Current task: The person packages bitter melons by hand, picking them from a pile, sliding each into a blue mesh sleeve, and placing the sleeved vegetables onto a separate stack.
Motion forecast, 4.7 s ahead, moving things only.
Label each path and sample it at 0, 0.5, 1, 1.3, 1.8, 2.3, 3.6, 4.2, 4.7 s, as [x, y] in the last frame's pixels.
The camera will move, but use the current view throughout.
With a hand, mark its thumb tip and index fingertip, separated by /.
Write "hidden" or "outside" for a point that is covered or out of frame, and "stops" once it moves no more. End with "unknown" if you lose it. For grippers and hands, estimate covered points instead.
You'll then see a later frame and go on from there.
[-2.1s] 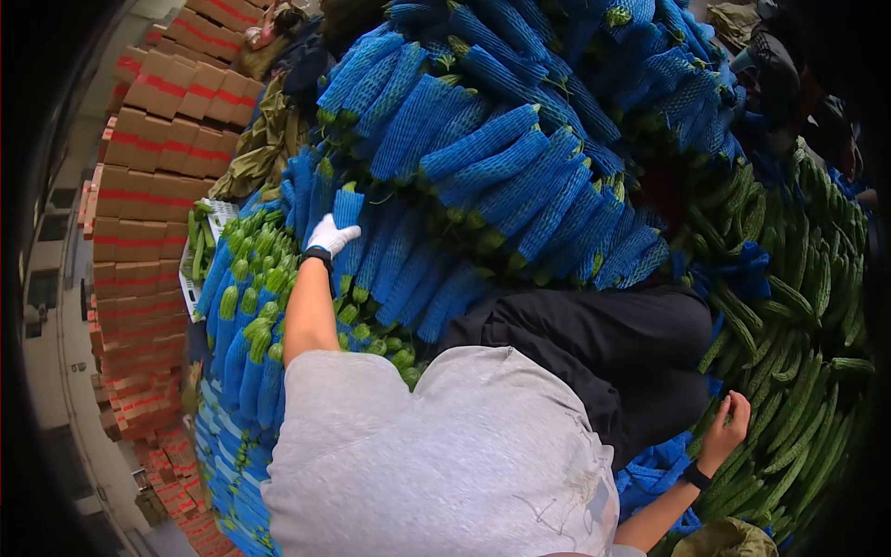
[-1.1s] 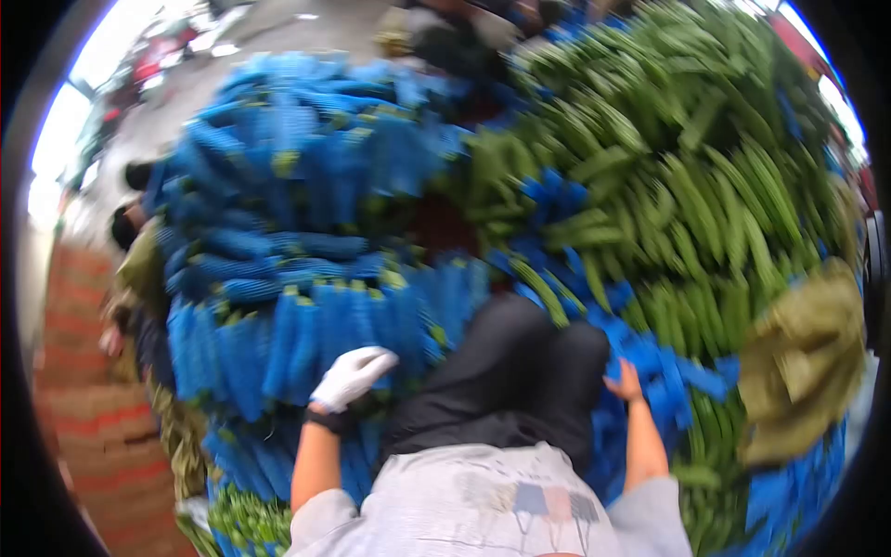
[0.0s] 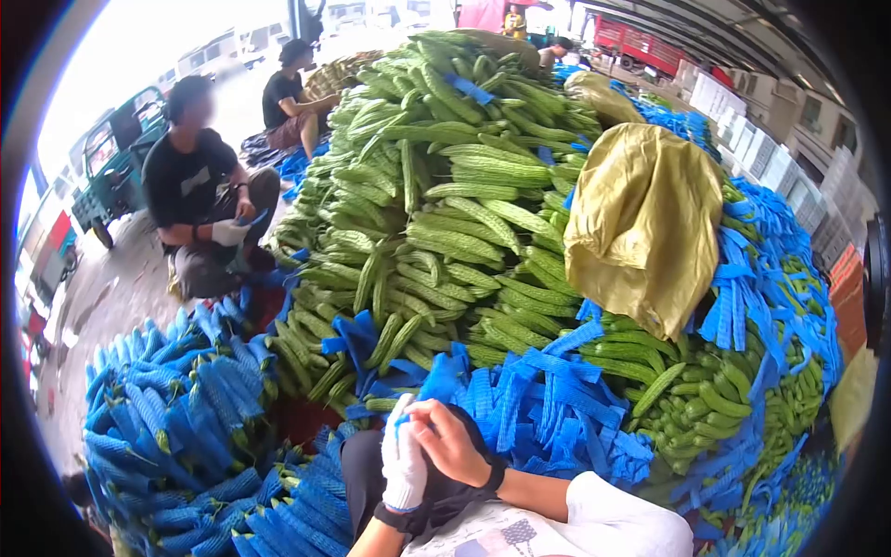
blue mesh sleeve: [402, 423] [373, 415] [333, 466] [338, 485] [379, 417] [391, 416] [332, 408] [350, 396] [367, 381]
left hand: [406, 424]/[407, 400] [411, 428]/[396, 399] [348, 494]/[325, 467] [354, 490]/[339, 457] [373, 439]/[356, 410] [365, 429]/[347, 403] [352, 428]/[338, 406] [319, 364]/[355, 338] [372, 357]/[369, 340]
right hand: [415, 426]/[412, 415] [416, 427]/[410, 417] [370, 501]/[354, 481] [365, 482]/[349, 471] [382, 433]/[380, 431] [409, 390]/[407, 390] [377, 450]/[371, 446] [430, 375]/[425, 370] [517, 350]/[523, 333]

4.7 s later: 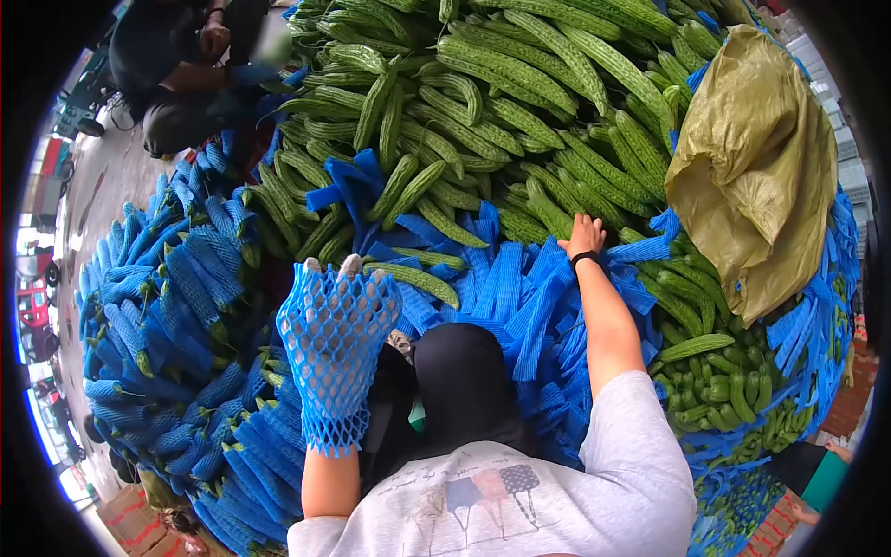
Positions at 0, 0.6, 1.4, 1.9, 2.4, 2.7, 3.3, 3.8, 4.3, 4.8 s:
blue mesh sleeve: [336, 351] [365, 393] [337, 489] [361, 422] [364, 446] [310, 432] [229, 549] [357, 521] hidden hidden
green bitter melon: [568, 203] [608, 201] [344, 357] [369, 394] [373, 435] [310, 416] [227, 552] [352, 523] hidden hidden
left hand: [343, 307]/[341, 261] [401, 370]/[356, 292] [370, 459]/[328, 409] [367, 474]/[368, 465] [335, 480]/[329, 447] [268, 468]/[253, 433] [230, 542]/[223, 539] [371, 523]/[360, 527] [366, 511]/[362, 519] [268, 458]/[271, 453]
right hand: [565, 240]/[579, 219] [628, 179]/[608, 187] [357, 456]/[373, 441] [451, 322]/[463, 318] [407, 427]/[368, 411] [382, 413]/[339, 403] [370, 383]/[356, 366] [427, 336]/[425, 326] [525, 330]/[515, 313] [544, 375]/[532, 342]

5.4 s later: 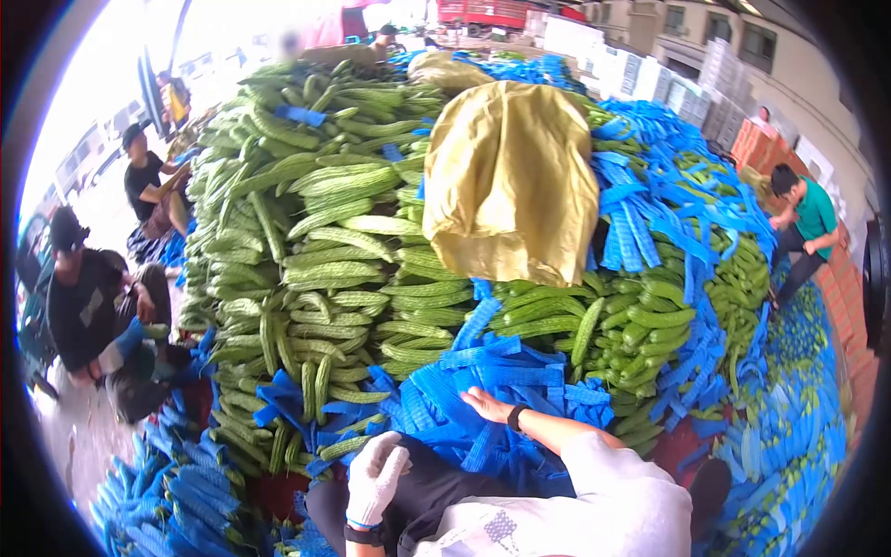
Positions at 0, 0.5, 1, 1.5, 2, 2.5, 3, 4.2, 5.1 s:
blue mesh sleeve: hidden [384, 407] [384, 426] [379, 449] [370, 443] [360, 442] [317, 460] [294, 442] [296, 434]
left hand: [400, 453]/[396, 440] [408, 435]/[381, 406] [364, 450]/[348, 419] [339, 458]/[338, 435] [393, 481]/[388, 468] [378, 479]/[377, 475] [355, 476]/[345, 463] [261, 428]/[282, 399] [279, 398]/[293, 393]
right hand: [460, 402]/[471, 402] [403, 421]/[396, 417] [382, 447]/[382, 419] [388, 437]/[385, 427] [361, 441]/[370, 437] [353, 499]/[343, 490] [363, 510]/[344, 502] [389, 378]/[389, 374] [398, 334]/[401, 321]

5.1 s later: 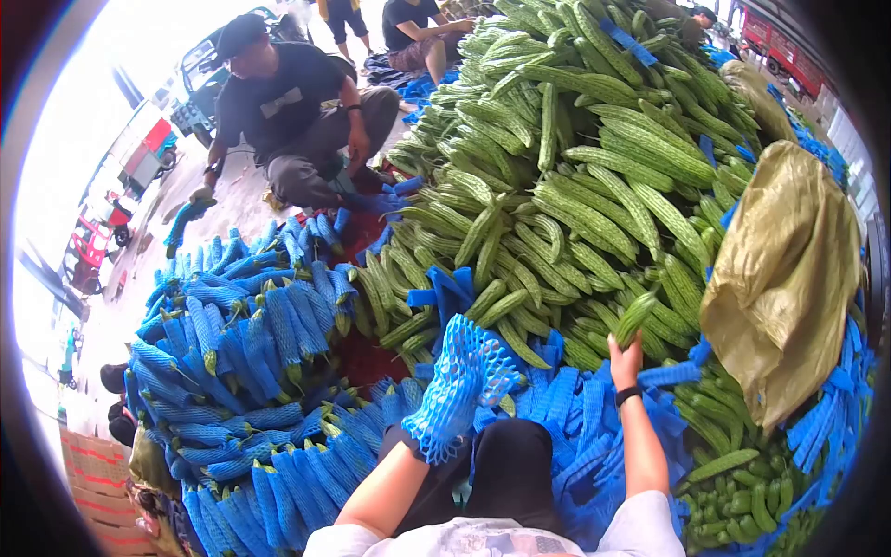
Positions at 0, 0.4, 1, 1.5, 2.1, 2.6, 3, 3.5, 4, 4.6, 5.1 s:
blue mesh sleeve: [455, 387] [457, 436] [468, 515] [466, 494] [516, 473] [508, 451] [494, 450] [482, 446] [457, 452] [410, 473] [301, 462]
green bitter melon: [635, 320] [646, 353] [572, 407] [558, 407] [549, 449] [519, 439] [502, 437] [485, 436] [461, 444] [410, 473] [297, 460]
left hand: [470, 341]/[486, 340] [473, 418]/[498, 366] [526, 510]/[538, 480] [486, 488]/[499, 463] [481, 501]/[492, 478] [454, 501]/[462, 487] [436, 504]/[441, 473] [416, 498]/[423, 468] [400, 513]/[401, 496] [357, 516]/[373, 489] [282, 484]/[304, 461]
right hand: [613, 339]/[625, 328] [719, 331]/[695, 323] [532, 478]/[542, 444] [528, 461]/[542, 460] [559, 423]/[578, 407] [601, 403]/[618, 380] [544, 453]/[571, 436] [561, 416]/[574, 400] [540, 407]/[544, 363] [460, 478]/[487, 432] [366, 499]/[335, 475]

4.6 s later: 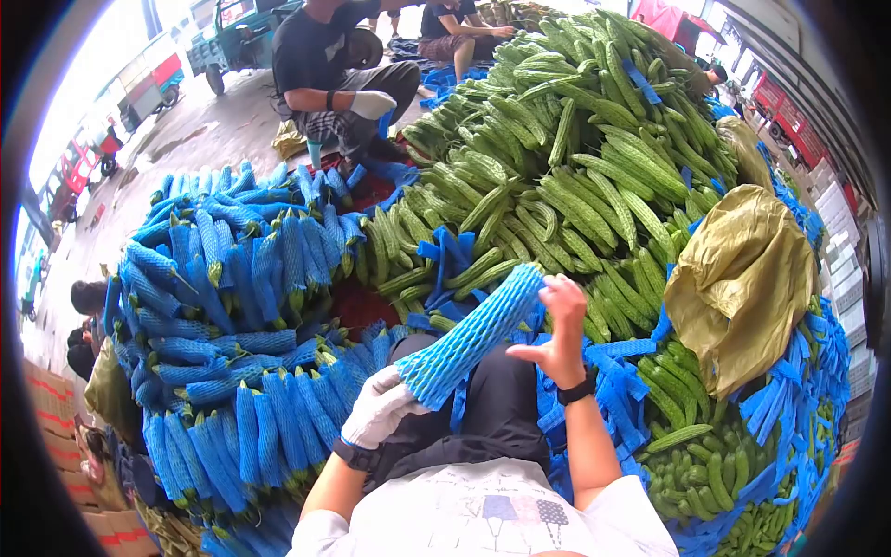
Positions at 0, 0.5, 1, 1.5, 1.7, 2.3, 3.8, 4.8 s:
blue mesh sleeve: [472, 336] [354, 336] [218, 504] [326, 540] [330, 535] hidden hidden hidden
green bitter melon: [472, 336] [349, 333] [216, 504] [322, 537] [327, 532] hidden hidden hidden
blue mesh sleeve: hidden hidden hidden hidden hidden hidden [531, 322] [441, 349]
left hand: [409, 387]/[422, 365] [322, 364]/[350, 341] [236, 501]/[232, 500] [355, 550]/[330, 552] [356, 549]/[338, 544] [350, 520]/[338, 529] [407, 384]/[419, 374] [443, 337]/[446, 320]
right hand: [511, 343]/[543, 293] [411, 377]/[401, 337] [457, 354]/[450, 345] [476, 330]/[474, 329] [477, 333]/[477, 331] [537, 367]/[547, 346] [539, 321]/[535, 317] [448, 370]/[452, 348]

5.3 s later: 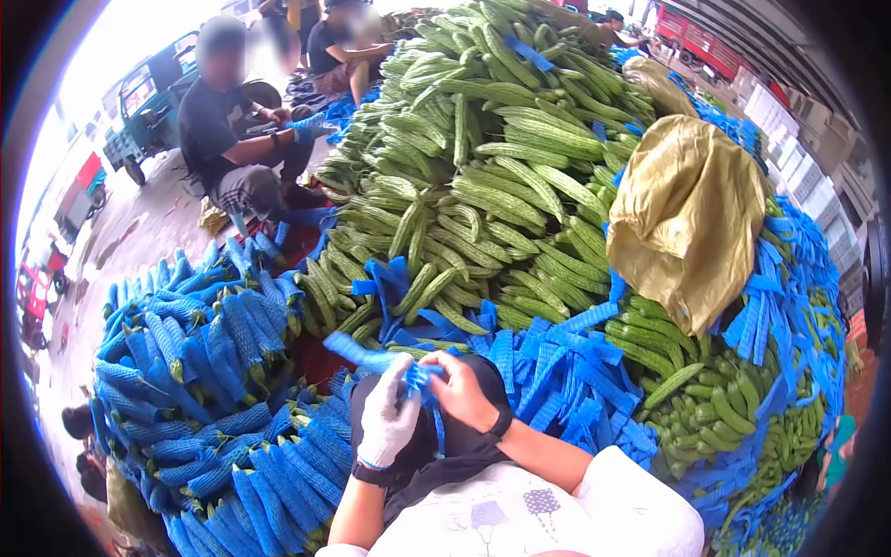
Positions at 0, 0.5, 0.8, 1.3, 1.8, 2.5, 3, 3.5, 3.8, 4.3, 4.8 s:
blue mesh sleeve: [381, 361] [442, 394] [412, 384] [391, 351] [421, 329] [425, 302] [421, 318] [461, 340] [484, 357] [630, 369] [660, 440]
green bitter melon: hidden hidden hidden hidden hidden [506, 235] [512, 260] [528, 230] [552, 232] [652, 354] [665, 439]
left hand: [411, 392]/[404, 360] [443, 409]/[441, 392] [437, 407]/[438, 395] [415, 371]/[404, 347] [403, 295]/[441, 291] [429, 286]/[412, 274] [446, 294]/[428, 278] [504, 309]/[496, 292] [524, 326]/[525, 309] [580, 403]/[589, 380] [594, 443]/[616, 441]
right hand: [425, 372]/[421, 361] [424, 368]/[433, 367] [413, 386]/[415, 376] [427, 385]/[421, 369] [454, 370]/[451, 361] [516, 245]/[518, 231] [524, 272]/[518, 283] [501, 305]/[494, 291] [524, 320]/[539, 310] [687, 341]/[688, 359] [708, 445]/[709, 446]

